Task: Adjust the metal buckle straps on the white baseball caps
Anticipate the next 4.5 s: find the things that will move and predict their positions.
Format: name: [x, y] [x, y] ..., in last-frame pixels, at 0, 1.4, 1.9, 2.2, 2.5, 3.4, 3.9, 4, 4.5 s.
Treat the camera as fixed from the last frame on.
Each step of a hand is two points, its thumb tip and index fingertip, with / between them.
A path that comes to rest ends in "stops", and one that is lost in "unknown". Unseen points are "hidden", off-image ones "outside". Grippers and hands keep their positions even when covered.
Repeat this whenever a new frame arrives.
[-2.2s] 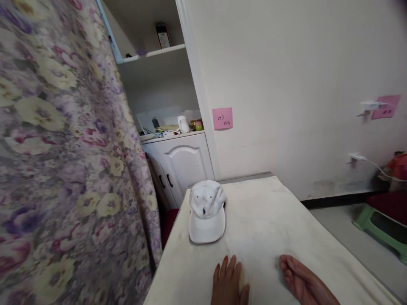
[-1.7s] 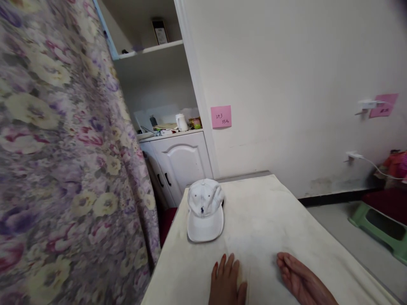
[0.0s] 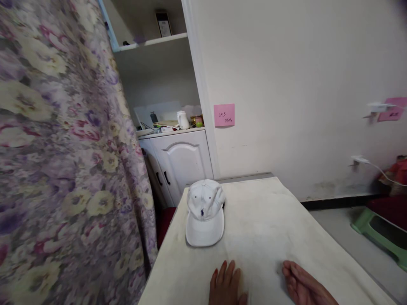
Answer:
right hand: [291, 270]/[289, 266] [249, 290]/[241, 265] [251, 296]/[243, 275] unknown

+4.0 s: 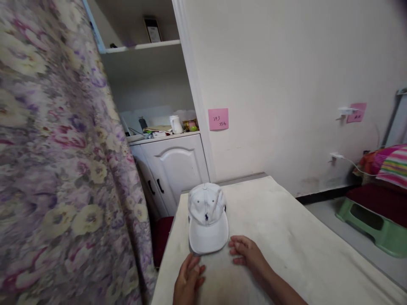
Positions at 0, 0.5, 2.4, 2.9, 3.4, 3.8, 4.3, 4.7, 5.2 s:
white baseball cap with small dark pony logo: [208, 217] [206, 216] hidden [301, 295] [293, 285] [287, 276] [296, 289] [295, 285] [294, 290]
right hand: [232, 242]/[231, 240] [224, 231]/[225, 236] unknown

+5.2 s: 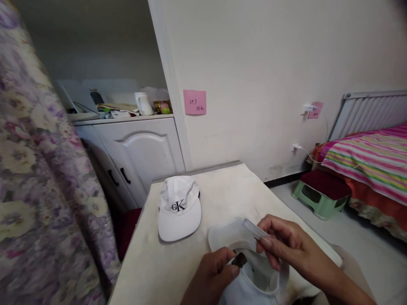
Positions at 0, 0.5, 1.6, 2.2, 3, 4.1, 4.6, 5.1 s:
white baseball cap with small dark pony logo: [251, 268] [250, 270] [246, 268] [228, 264] [231, 265] [231, 267] stops
left hand: [242, 269]/[238, 276] [243, 268]/[245, 273] [242, 269]/[244, 276] [219, 277]/[221, 278] [223, 270]/[220, 274] [227, 265]/[223, 274] [230, 257]/[225, 268] [232, 265]/[226, 272]
right hand: [259, 239]/[260, 249] [245, 257]/[251, 264] [245, 260]/[249, 261] [226, 261]/[228, 274] [228, 263]/[231, 274] [230, 258]/[236, 269] [232, 258]/[237, 262] [231, 257]/[239, 263]

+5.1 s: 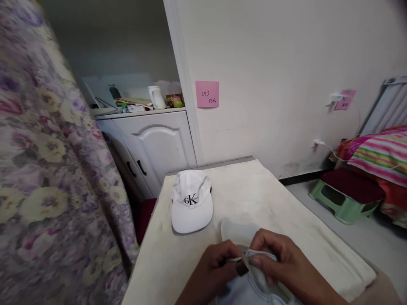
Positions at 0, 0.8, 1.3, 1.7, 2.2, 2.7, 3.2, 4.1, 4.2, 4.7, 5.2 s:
left hand: [248, 266]/[240, 271] [248, 275]/[246, 278] [247, 274]/[241, 280] [248, 274]/[242, 281] [248, 273]/[242, 278] [252, 275]/[248, 284] [250, 273]/[247, 282] [253, 276]/[245, 286] [252, 275]/[244, 284] [251, 274]/[242, 282] [253, 283]/[243, 289]
right hand: [247, 258]/[255, 265] [247, 264]/[257, 275] [249, 272]/[255, 281] [250, 272]/[255, 281] [251, 278]/[257, 281] [253, 283]/[256, 284] [255, 274]/[257, 273] [253, 278]/[258, 282] [254, 276]/[257, 280] [256, 275]/[261, 285] [258, 284]/[265, 291]

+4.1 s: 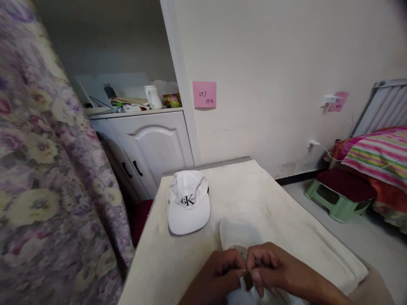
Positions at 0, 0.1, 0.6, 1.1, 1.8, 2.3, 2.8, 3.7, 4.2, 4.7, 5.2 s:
white baseball cap with small dark pony logo: [245, 266] [245, 266] [245, 267] [248, 268] [248, 269] [245, 270] [247, 270] [245, 272] [246, 268] [252, 272] [259, 291]
left hand: [250, 276]/[242, 286] [250, 275]/[241, 284] [248, 274]/[239, 283] [250, 284]/[240, 290] [249, 277]/[242, 288] [244, 266]/[244, 287] [252, 288]/[243, 291] [252, 287]/[243, 291] [242, 274]/[241, 285] [252, 295]/[253, 288] [258, 301]/[262, 289]
right hand: [250, 279]/[255, 282] [251, 276]/[254, 280] [253, 275]/[258, 285] [255, 284]/[262, 291] [254, 281]/[262, 291] [255, 276]/[262, 286] [259, 288]/[266, 294] [254, 295]/[258, 293] [250, 290]/[261, 288] [263, 281]/[268, 286] [270, 299]/[272, 293]

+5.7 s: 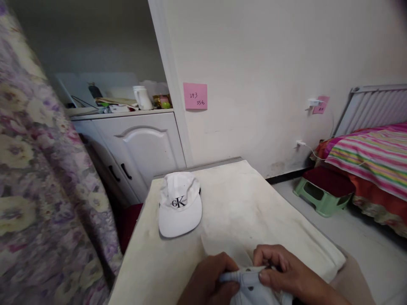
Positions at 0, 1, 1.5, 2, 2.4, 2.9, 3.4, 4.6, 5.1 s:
white baseball cap with small dark pony logo: [248, 280] [250, 288] [255, 285] [259, 278] [261, 281] [262, 282] [260, 283] [262, 285] [263, 289]
left hand: [237, 289]/[236, 286] [242, 290]/[240, 289] [243, 293]/[243, 278] [244, 267]/[246, 262] [253, 277]/[249, 260] [256, 279]/[252, 264] [245, 278]/[252, 267] [253, 281]/[253, 275] [268, 298]/[256, 284]
right hand: [260, 278]/[261, 278] [251, 285]/[256, 286] [252, 266]/[260, 271] [257, 251]/[264, 259] [261, 261]/[267, 266] [262, 264]/[262, 268] [260, 267]/[261, 266] [265, 273]/[260, 272] [263, 289]/[263, 282]

